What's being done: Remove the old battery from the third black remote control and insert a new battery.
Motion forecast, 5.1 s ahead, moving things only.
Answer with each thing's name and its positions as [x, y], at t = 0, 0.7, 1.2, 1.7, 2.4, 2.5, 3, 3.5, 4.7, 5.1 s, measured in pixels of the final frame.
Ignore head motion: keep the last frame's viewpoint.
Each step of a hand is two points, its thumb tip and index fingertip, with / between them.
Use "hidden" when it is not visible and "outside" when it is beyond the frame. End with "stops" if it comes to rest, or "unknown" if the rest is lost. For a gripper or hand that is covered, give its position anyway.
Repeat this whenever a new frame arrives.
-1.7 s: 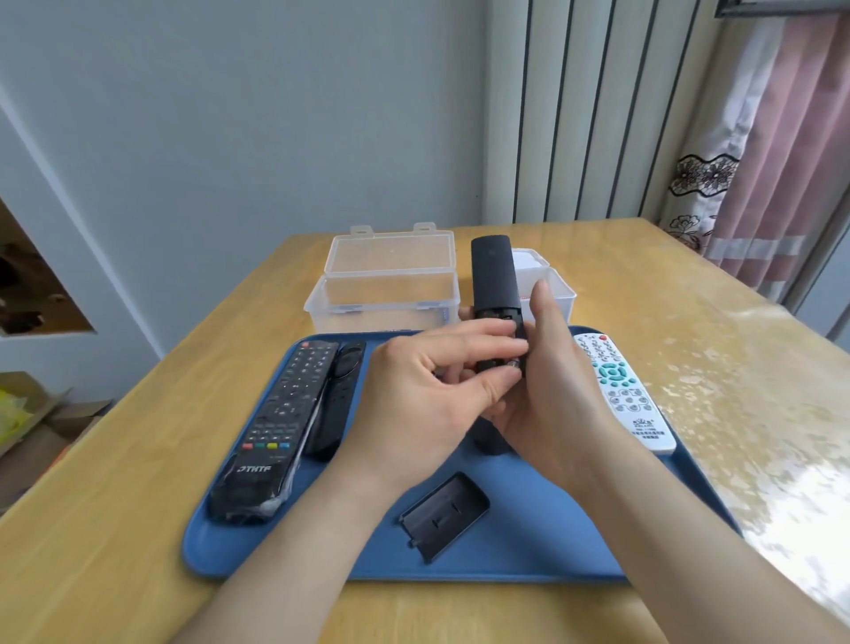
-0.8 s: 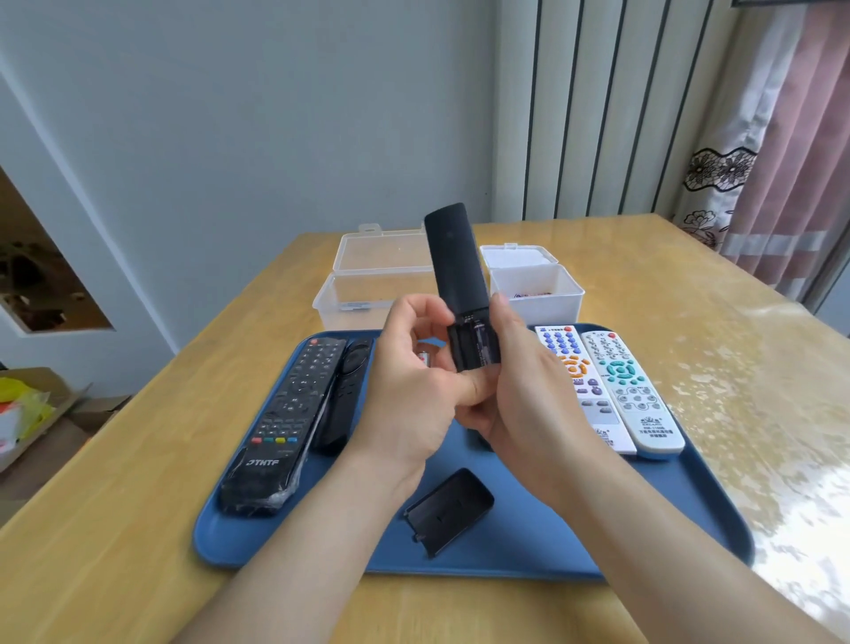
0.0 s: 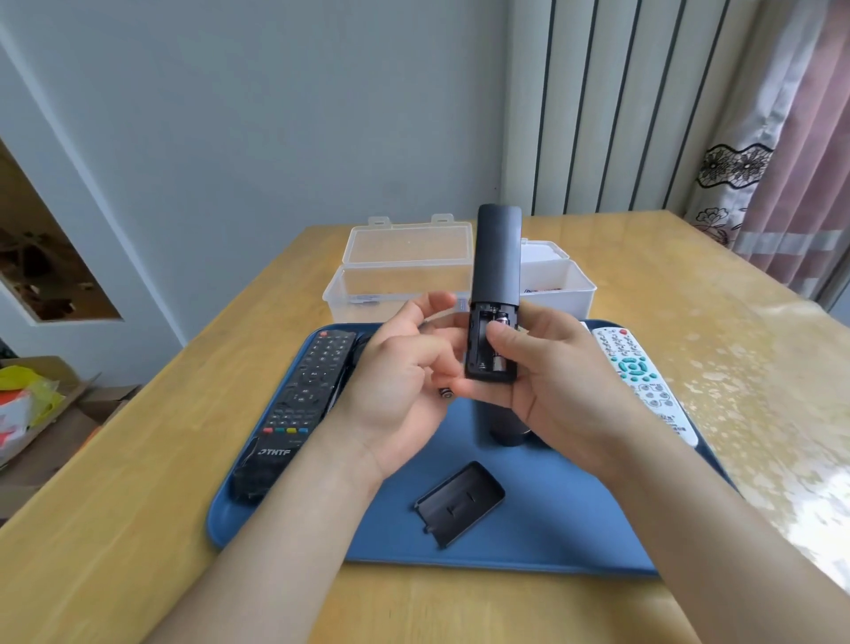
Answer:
flat black remote control: [494, 293] [487, 308] [486, 306] [476, 305] [487, 301] [486, 301] [491, 283] [462, 310] [548, 300] [536, 295]
short black battery cover: [460, 503] [460, 503] [460, 503] [460, 503] [460, 503] [460, 503] [460, 503] [460, 503] [501, 349] [497, 336]
purple AAA battery: [502, 341] [504, 343] [502, 349] [496, 357] [506, 347] [507, 347] [506, 338] [486, 362] [552, 343] [531, 342]
purple AAA battery: [445, 392] [437, 317] [438, 305] [477, 349] [490, 343] [491, 343] [491, 341] [477, 368] [539, 350] [520, 344]
left hand: [449, 376]/[457, 308] [449, 324]/[456, 273] [458, 302]/[442, 270] [487, 336]/[490, 306] [502, 340]/[490, 329] [503, 341]/[493, 333] [478, 312]/[481, 304] [479, 344]/[454, 330] [522, 392]/[498, 351] [511, 359]/[499, 308]
right hand: [478, 324]/[451, 316] [447, 347]/[447, 332] [497, 290]/[444, 314] [504, 284]/[438, 330] [508, 294]/[464, 324] [505, 296]/[463, 327] [486, 343]/[453, 313] [467, 375]/[435, 327] [509, 321]/[509, 315] [556, 271]/[491, 291]

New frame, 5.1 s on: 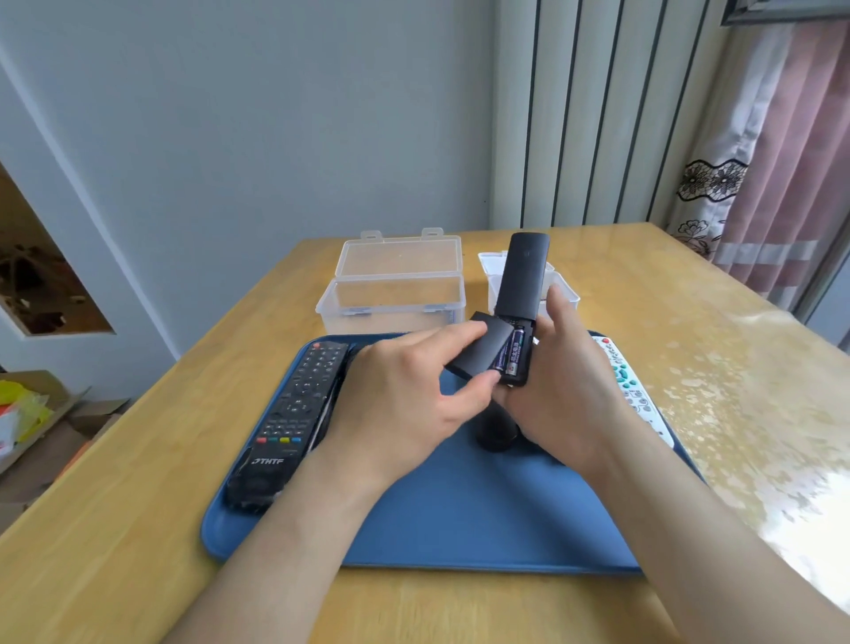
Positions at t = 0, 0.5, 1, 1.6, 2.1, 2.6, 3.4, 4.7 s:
flat black remote control: [519, 307] [496, 310] [487, 306] [499, 304] [507, 323] [506, 343] [509, 335] [522, 311]
short black battery cover: [481, 347] [487, 356] [487, 353] [489, 351] [503, 373] [507, 392] [507, 383] [501, 353]
left hand: [495, 368]/[483, 320] [513, 382]/[482, 341] [496, 393]/[485, 321] [495, 393]/[491, 313] [508, 422]/[499, 337] [524, 434]/[518, 361] [518, 430]/[515, 353] [520, 373]/[519, 310]
right hand: [537, 284]/[477, 303] [531, 275]/[461, 323] [511, 315]/[465, 324] [499, 309]/[471, 313] [525, 281]/[479, 308] [522, 293]/[470, 332] [538, 271]/[472, 317] [522, 288]/[507, 302]

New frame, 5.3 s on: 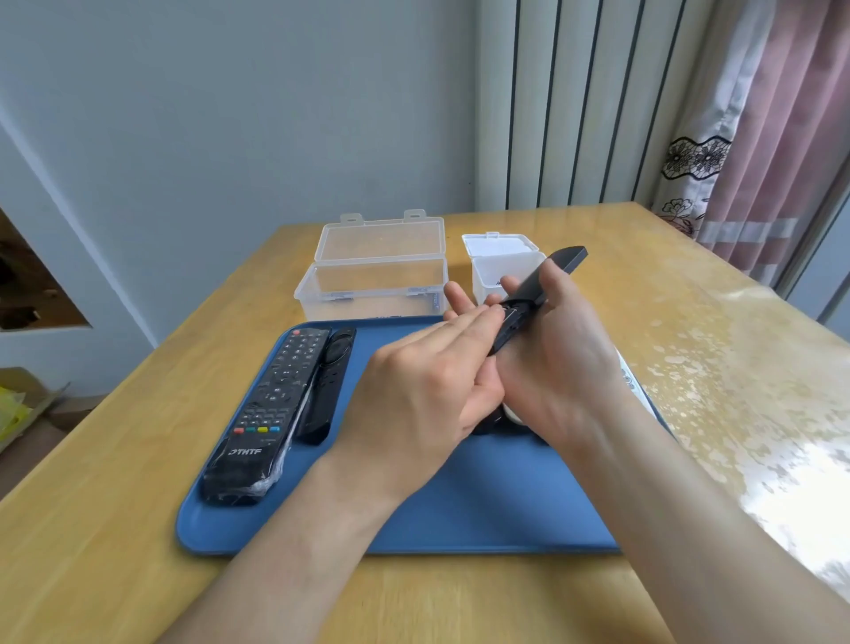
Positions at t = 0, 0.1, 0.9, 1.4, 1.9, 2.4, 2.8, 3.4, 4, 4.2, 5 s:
flat black remote control: [525, 300] [527, 301] [512, 290] [477, 393] [470, 395] [463, 384] [456, 354] [457, 358] [452, 392] stops
short black battery cover: [502, 329] [509, 330] [470, 342] [404, 351] [368, 320] [397, 331] [400, 326] [397, 334] [399, 325] [400, 321] [360, 289]
left hand: [473, 351]/[488, 305] [482, 352]/[493, 308] [498, 360]/[473, 322] [406, 383]/[433, 330] [369, 327]/[399, 295] [391, 338]/[414, 289] [401, 333]/[408, 291] [405, 343]/[407, 306] [397, 326]/[398, 285] [414, 325]/[407, 283] [390, 292]/[371, 259]
right hand: [536, 259]/[498, 280] [532, 268]/[504, 280] [502, 266]/[475, 263] [465, 405]/[458, 404] [428, 353]/[420, 367] [422, 351]/[429, 374] [426, 340]/[456, 369] [418, 341]/[457, 375] [412, 369]/[406, 367] [411, 354]/[405, 362] [408, 352]/[399, 362]

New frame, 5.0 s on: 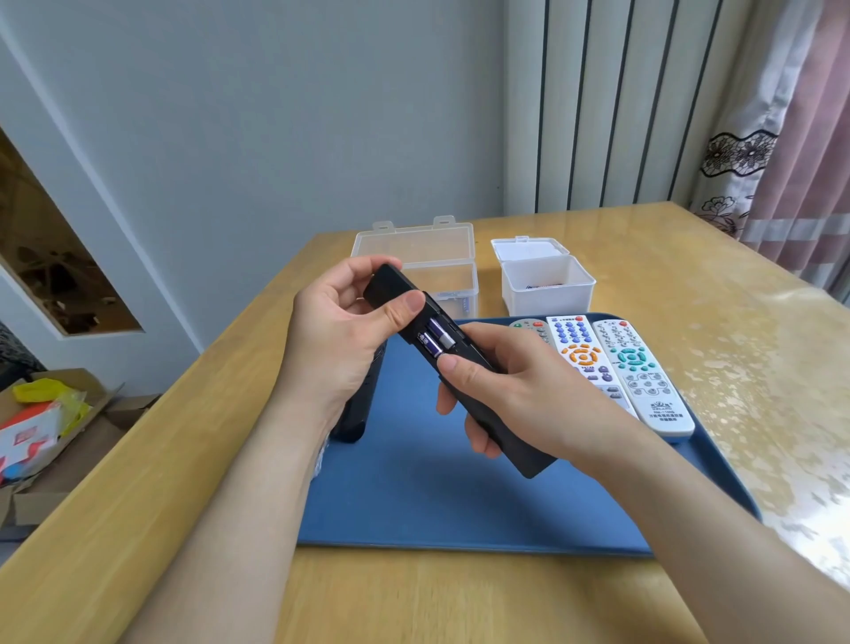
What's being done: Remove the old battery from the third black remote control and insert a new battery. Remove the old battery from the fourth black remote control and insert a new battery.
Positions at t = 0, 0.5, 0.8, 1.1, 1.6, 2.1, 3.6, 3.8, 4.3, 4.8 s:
flat black remote control: [478, 392] [477, 396] [484, 396] [495, 400] [502, 388] [507, 376] [460, 376] [455, 362] [461, 380] [461, 380]
short black battery cover: [394, 295] [399, 303] [407, 299] [413, 315] [443, 330] [456, 314] hidden hidden hidden hidden
purple AAA battery: [442, 335] [443, 342] [451, 337] [455, 346] hidden hidden hidden hidden hidden hidden
rounded black remote control: [360, 397] [360, 397] [360, 397] [360, 397] hidden hidden hidden [384, 345] [420, 319] [447, 319]
long curved black battery cover: hidden hidden hidden hidden hidden hidden hidden hidden [421, 352] [457, 360]
left hand: [423, 297]/[405, 266] [429, 305]/[411, 273] [437, 294]/[430, 275] [445, 312]/[439, 296] [479, 328]/[463, 297] [473, 308]/[469, 287] [412, 371]/[407, 342] [397, 386]/[403, 362] [421, 308]/[438, 286] [441, 293]/[462, 299]
right hand: [440, 355]/[432, 364] [440, 361]/[433, 368] [443, 352]/[434, 360] [448, 357]/[440, 374] [466, 364]/[449, 381] [481, 313]/[446, 353] [469, 378]/[455, 357] [437, 411]/[433, 399] [454, 326]/[434, 337] [462, 322]/[431, 349]

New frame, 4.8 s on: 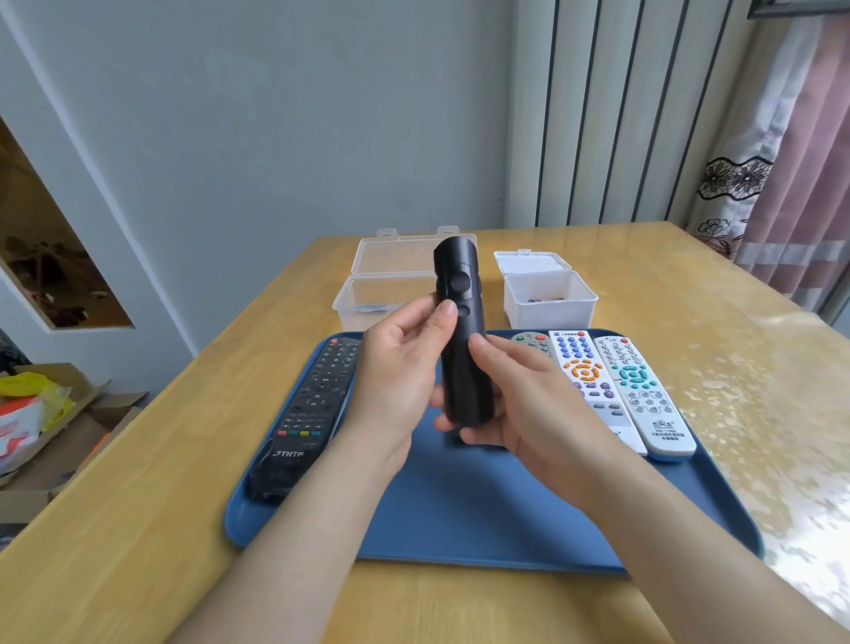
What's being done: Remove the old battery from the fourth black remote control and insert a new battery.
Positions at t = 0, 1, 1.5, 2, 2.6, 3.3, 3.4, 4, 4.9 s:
rounded black remote control: [462, 332] [470, 352] [512, 335] [563, 329] [537, 335] [515, 341] [516, 341] [524, 334] [465, 367]
long curved black battery cover: [466, 372] [481, 391] [511, 368] [486, 334] [513, 484] stops
purple and silver AAA battery: hidden hidden hidden [562, 363] [548, 382] [524, 387] [524, 387] [529, 378] [491, 299]
purple and silver AAA battery: hidden hidden hidden [548, 360] [533, 379] [511, 385] [511, 385] [515, 378] [504, 307]
left hand: [450, 304]/[470, 311] [470, 329]/[493, 323] [544, 413]/[525, 305] [434, 286]/[462, 302] [487, 396]/[485, 407] [510, 402]/[519, 357] [513, 403]/[522, 352] [517, 395]/[516, 356] [489, 316]/[485, 337]
right hand: [469, 334]/[438, 360] [472, 331]/[433, 360] [526, 315]/[484, 326] [568, 314]/[532, 313] [534, 318]/[493, 318] [513, 320]/[484, 327] [515, 320]/[487, 328] [524, 316]/[488, 320] [489, 322]/[469, 320]

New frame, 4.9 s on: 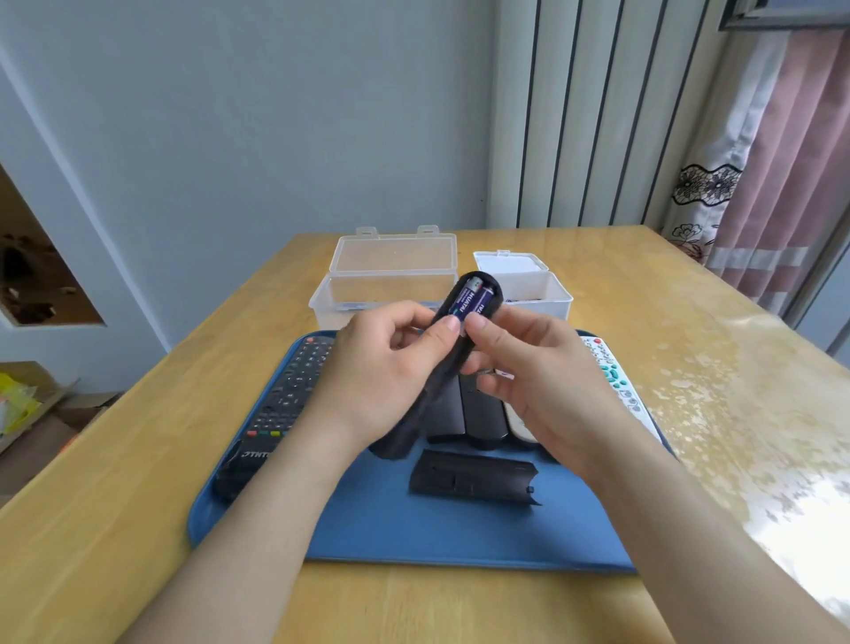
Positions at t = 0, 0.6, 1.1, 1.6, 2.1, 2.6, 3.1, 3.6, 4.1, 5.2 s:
rounded black remote control: [436, 367] [478, 387] [479, 390] [488, 404] [471, 403] [438, 417] [467, 385] [418, 312] [419, 311] [431, 304]
purple and silver AAA battery: [464, 299] [483, 313] [489, 318] [503, 337] [499, 344] [400, 301] hidden hidden hidden hidden
purple and silver AAA battery: [477, 307] [496, 325] [503, 331] [513, 344] [477, 346] [449, 348] [492, 327] [467, 343] [433, 356] [478, 337]
left hand: [461, 315]/[458, 337] [487, 335]/[482, 344] [496, 339]/[487, 346] [512, 359]/[485, 370] [487, 354]/[502, 319] [428, 308]/[429, 305] [447, 326]/[441, 349] [391, 287]/[382, 292] [411, 298]/[432, 322] [390, 270]/[389, 283]
right hand: [462, 321]/[442, 319] [485, 301]/[456, 311] [488, 304]/[450, 316] [500, 320]/[465, 330] [507, 353]/[478, 321] [451, 369]/[430, 344] [483, 332]/[482, 297] [470, 350]/[470, 310] [432, 380]/[415, 328] [474, 339]/[484, 325]

